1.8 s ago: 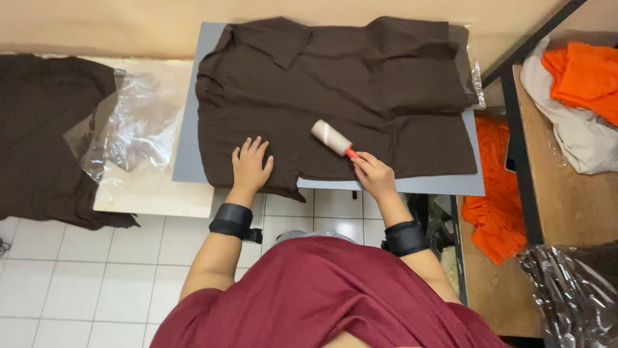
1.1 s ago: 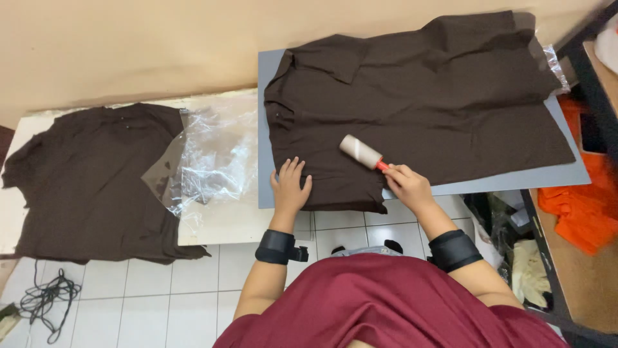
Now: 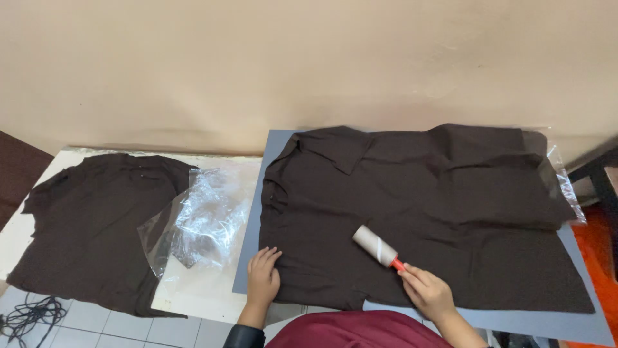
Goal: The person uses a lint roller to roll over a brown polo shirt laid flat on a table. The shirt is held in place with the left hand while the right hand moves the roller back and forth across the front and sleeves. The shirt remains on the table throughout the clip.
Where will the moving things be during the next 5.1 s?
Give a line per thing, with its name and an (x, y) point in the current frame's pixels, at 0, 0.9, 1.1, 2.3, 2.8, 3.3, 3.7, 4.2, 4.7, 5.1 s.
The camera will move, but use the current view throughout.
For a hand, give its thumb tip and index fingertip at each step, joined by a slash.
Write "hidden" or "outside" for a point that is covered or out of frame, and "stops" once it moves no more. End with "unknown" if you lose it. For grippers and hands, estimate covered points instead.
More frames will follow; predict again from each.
lint roller with red handle: (379, 248) (378, 238) (396, 226) (424, 223) (374, 225) (388, 229) (401, 217) (411, 209) (393, 215) (370, 230)
right hand: (406, 277)/(405, 269) (403, 268)/(403, 259) (408, 260)/(407, 253) (428, 258)/(432, 250) (396, 256)/(397, 251) (409, 258)/(411, 254) (416, 248)/(417, 243) (420, 241)/(422, 236) (410, 243)/(412, 238) (389, 261)/(388, 255)

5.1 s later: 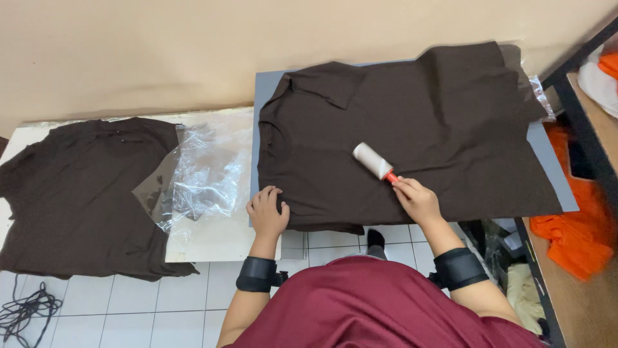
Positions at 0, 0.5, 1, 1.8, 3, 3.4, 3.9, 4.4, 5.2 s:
lint roller with red handle: (376, 163) (379, 164) (381, 166) (432, 181) (440, 166) (429, 181) (423, 178) (424, 176) (428, 168)
left hand: (283, 205)/(279, 193) (286, 202)/(282, 190) (287, 202)/(283, 190) (313, 194)/(297, 181) (311, 194)/(298, 184) stops
right hand: (396, 189)/(395, 183) (397, 189)/(398, 184) (399, 190)/(400, 185) (458, 199)/(460, 196) (461, 189)/(462, 184) (455, 198)/(456, 193) (450, 196)/(450, 191) (450, 196)/(450, 191) (452, 189)/(451, 184)

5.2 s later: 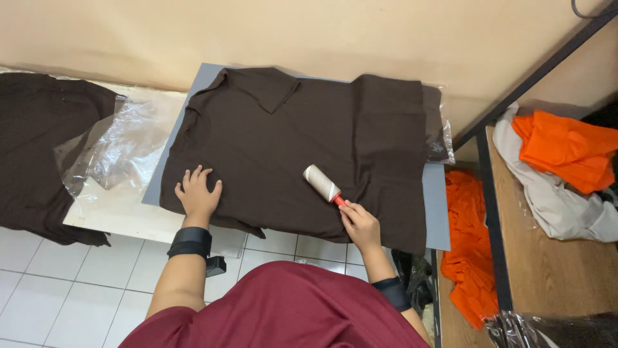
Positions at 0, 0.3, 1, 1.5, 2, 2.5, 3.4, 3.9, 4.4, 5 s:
lint roller with red handle: (324, 186) (327, 183) (321, 175) (275, 173) (231, 180) (363, 190) (409, 187) (334, 185) (394, 202) (301, 184)
left hand: (219, 184)/(210, 171) (222, 183)/(211, 171) (194, 185)/(192, 171) (187, 185)/(186, 169) (188, 184)/(186, 168) (189, 186)/(188, 170) (187, 189)/(186, 174) (186, 191)/(186, 177) (186, 189)/(185, 174) (189, 187)/(188, 171)
right hand: (343, 211)/(342, 205) (345, 207)/(345, 202) (322, 203)/(323, 199) (280, 202)/(284, 202) (244, 205)/(248, 206) (357, 217)/(361, 214) (404, 210)/(408, 213) (343, 217)/(344, 213) (384, 226)/(389, 227) (304, 211)/(308, 212)

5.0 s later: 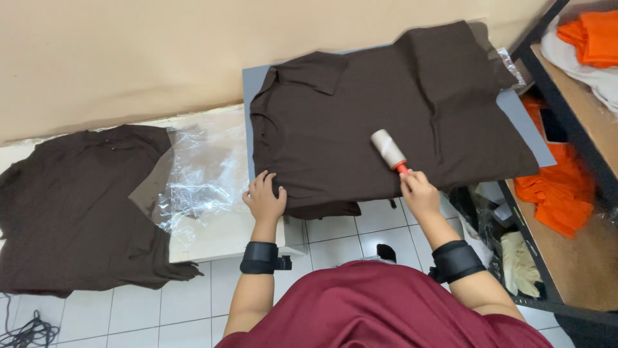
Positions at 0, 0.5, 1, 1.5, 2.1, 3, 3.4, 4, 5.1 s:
lint roller with red handle: (391, 153) (410, 145) (361, 151) (390, 132) (385, 141) (378, 139) (400, 131) (336, 157) (409, 138)
left hand: (280, 190)/(273, 176) (281, 190)/(272, 176) (278, 193)/(269, 179) (275, 199)/(265, 186) (270, 198)/(260, 189) (269, 191)/(259, 183) (283, 189)/(273, 181) (281, 186)/(272, 177) (284, 192)/(276, 183)
right hand: (403, 176)/(407, 176) (417, 169)/(422, 168) (382, 172)/(382, 169) (405, 157)/(404, 153) (407, 163)/(406, 157) (400, 158)/(399, 154) (410, 154)/(412, 150) (352, 178)/(356, 178) (428, 162)/(429, 157)

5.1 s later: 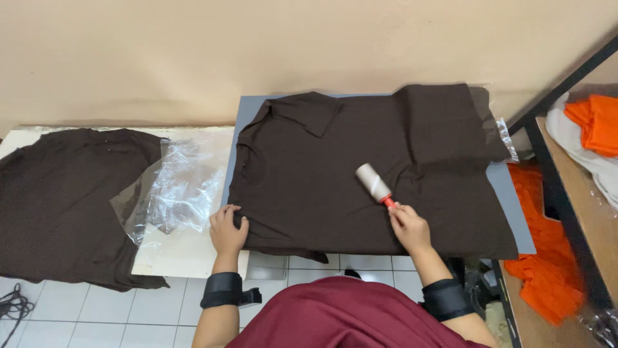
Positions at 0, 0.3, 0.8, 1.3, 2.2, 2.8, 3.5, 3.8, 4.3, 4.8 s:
lint roller with red handle: (376, 186) (360, 201) (347, 214) (351, 204) (316, 204) (291, 201) (385, 180) (333, 199) (395, 182) (386, 183)
left hand: (244, 219)/(239, 209) (243, 223)/(237, 213) (239, 224)/(234, 213) (237, 223)/(231, 214) (243, 215)/(237, 205) (248, 214)/(242, 203) (245, 219)/(240, 209) (241, 222)/(237, 212) (238, 225)/(234, 215) (235, 228)/(230, 218)
right hand: (391, 213)/(392, 209) (382, 224)/(382, 220) (376, 228)/(376, 223) (380, 221)/(379, 216) (331, 229)/(334, 229) (299, 226)/(303, 226) (383, 206)/(387, 203) (350, 223)/(352, 220) (408, 210)/(408, 204) (403, 211)/(404, 206)

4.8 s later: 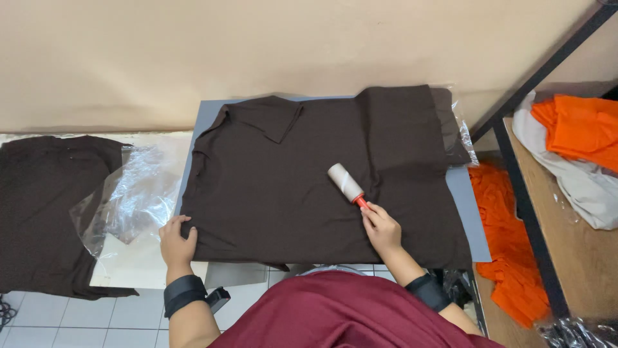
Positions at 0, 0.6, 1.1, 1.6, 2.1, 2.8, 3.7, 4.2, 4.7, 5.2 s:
lint roller with red handle: (348, 186) (346, 186) (344, 191) (253, 203) (284, 199) (343, 209) (341, 208) (350, 200) (352, 198) (326, 193)
left hand: (194, 229)/(189, 219) (194, 228)/(189, 219) (199, 229)/(193, 219) (206, 223)/(199, 208) (207, 225)/(202, 210) (209, 227)/(204, 211) (194, 233)/(189, 220) (195, 233)/(189, 222) (201, 230)/(196, 218) (201, 228)/(196, 216)
right hand: (364, 215)/(364, 209) (361, 215)/(361, 210) (358, 216)/(360, 211) (267, 231)/(267, 225) (289, 229)/(292, 225) (347, 241)/(349, 236) (358, 236)/(357, 230) (364, 231)/(364, 224) (366, 227)/(368, 221) (332, 222)/(335, 217)

